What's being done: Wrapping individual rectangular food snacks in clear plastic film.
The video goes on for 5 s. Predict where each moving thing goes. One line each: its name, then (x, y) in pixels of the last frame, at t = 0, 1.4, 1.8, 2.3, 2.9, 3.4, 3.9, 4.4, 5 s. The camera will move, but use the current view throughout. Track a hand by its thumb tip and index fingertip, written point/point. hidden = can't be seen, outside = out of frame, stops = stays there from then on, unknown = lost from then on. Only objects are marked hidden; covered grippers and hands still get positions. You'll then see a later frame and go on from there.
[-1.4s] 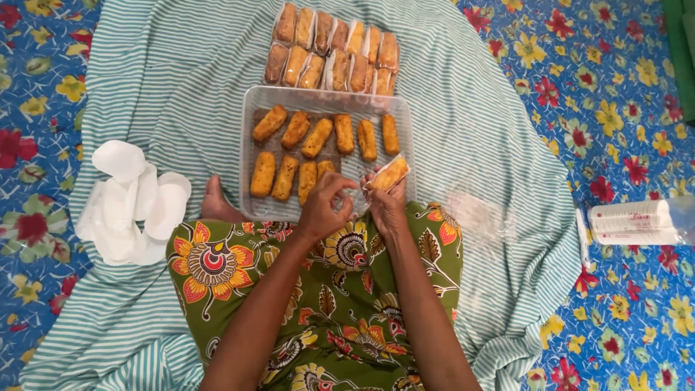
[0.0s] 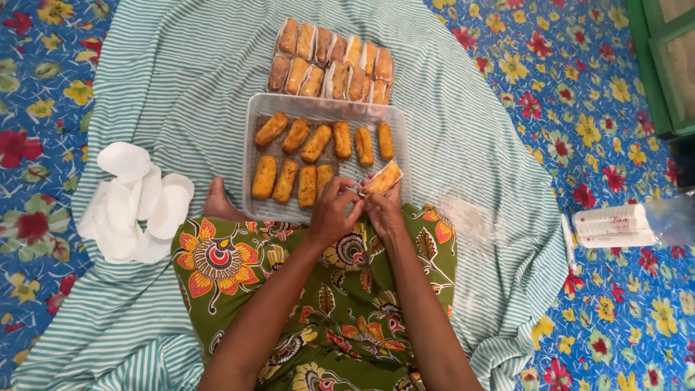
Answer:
golden snack in white liner and clear film: (383, 179) (384, 177) (383, 176) (380, 178) (379, 180) (379, 180) (374, 183) (369, 186) (364, 189)
right hand: (365, 199)/(384, 172) (367, 195)/(384, 171) (364, 196)/(385, 173) (365, 197)/(382, 173) (361, 204)/(381, 176) (361, 205)/(379, 175) (392, 170)/(366, 177) (375, 177)/(360, 174) (364, 182)/(358, 174)

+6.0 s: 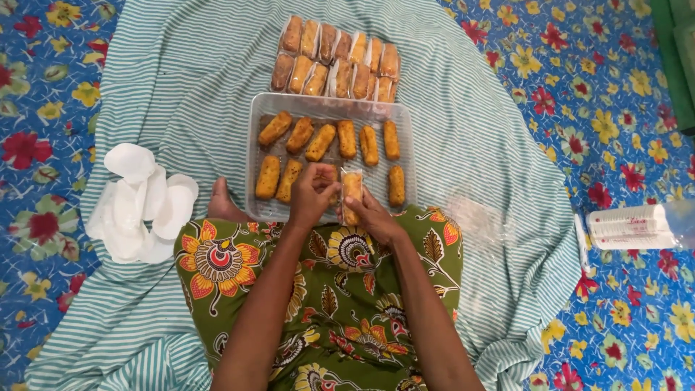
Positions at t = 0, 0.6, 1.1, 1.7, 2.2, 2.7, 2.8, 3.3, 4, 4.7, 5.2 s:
left hand: (336, 184)/(330, 170) (330, 176)/(336, 176) (333, 181)/(334, 177) (331, 183)/(338, 176) (332, 184)/(337, 179) (335, 178)/(334, 175) (334, 175)/(334, 174) (351, 196)/(338, 160) (354, 198)/(336, 156) (353, 203)/(331, 154) (351, 195)/(326, 149)
right hand: (344, 201)/(346, 181) (337, 219)/(338, 185) (337, 217)/(343, 184) (341, 220)/(340, 188) (341, 223)/(342, 193) (345, 230)/(345, 190) (344, 230)/(343, 190) (344, 215)/(349, 181) stops

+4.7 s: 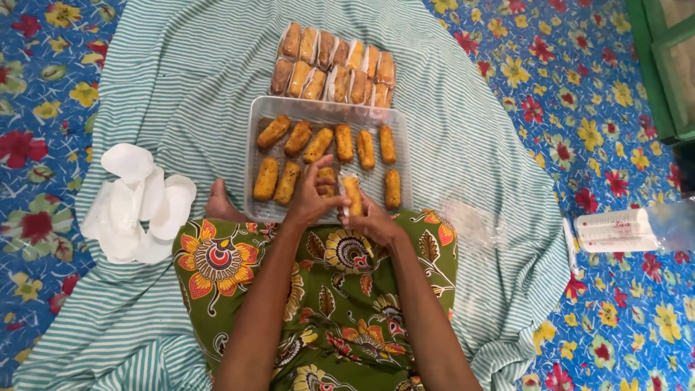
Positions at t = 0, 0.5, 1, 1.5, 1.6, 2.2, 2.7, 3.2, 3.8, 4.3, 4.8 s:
left hand: (351, 204)/(330, 156) (349, 196)/(325, 151) (341, 183)/(316, 146) (348, 187)/(319, 144) (357, 202)/(331, 149) (343, 186)/(318, 144) (342, 180)/(318, 139) (355, 191)/(327, 143) (356, 200)/(332, 150) (351, 199)/(328, 155) (345, 190)/(325, 155)
right hand: (342, 224)/(343, 185) (343, 220)/(344, 185) (342, 225)/(343, 187) (336, 229)/(343, 189) (332, 230)/(341, 188) (331, 234)/(340, 189) (335, 228)/(337, 189) (344, 216)/(344, 185) (349, 217)/(347, 185) (349, 221)/(345, 189) (348, 225)/(342, 190)

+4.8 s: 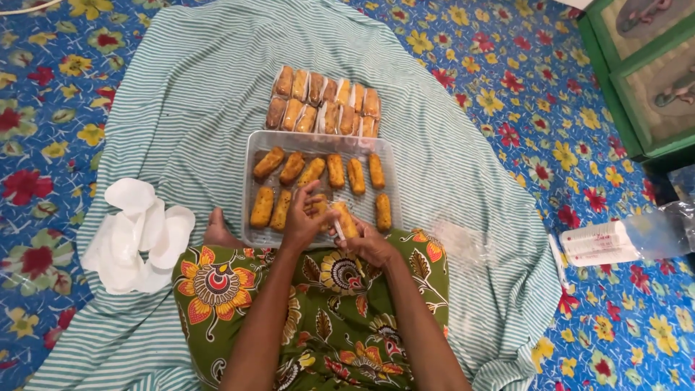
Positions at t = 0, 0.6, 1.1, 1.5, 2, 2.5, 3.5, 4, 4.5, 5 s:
golden snack in white liner and clear film: (345, 222) (343, 220) (344, 216) (342, 218) (344, 219) (342, 225) (342, 221) (344, 215) (342, 216) (361, 208)
left hand: (338, 214)/(317, 182) (345, 217)/(322, 178) (336, 202)/(314, 177) (336, 202)/(321, 182) (335, 202)/(333, 197) (328, 201)/(325, 205) (329, 201)/(327, 201) (331, 197)/(329, 193) (325, 193)/(324, 194) (356, 227)/(344, 216)
right hand: (341, 247)/(335, 214) (340, 245)/(334, 212) (339, 241)/(333, 210) (339, 242)/(332, 211) (342, 244)/(333, 216) (343, 250)/(331, 220) (342, 247)/(331, 217) (341, 242)/(334, 211) (338, 243)/(333, 211) (367, 210)/(364, 194)

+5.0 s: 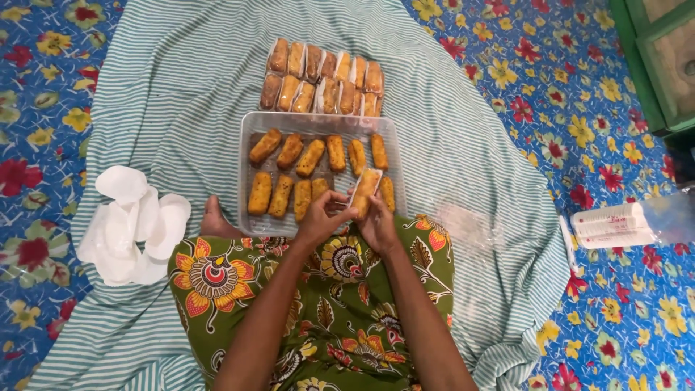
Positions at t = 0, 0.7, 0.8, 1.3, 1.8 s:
right hand: (370, 195)/(367, 177) (378, 187)/(371, 170) (380, 186)/(373, 169) (382, 187)/(377, 183) (388, 182)/(387, 182)

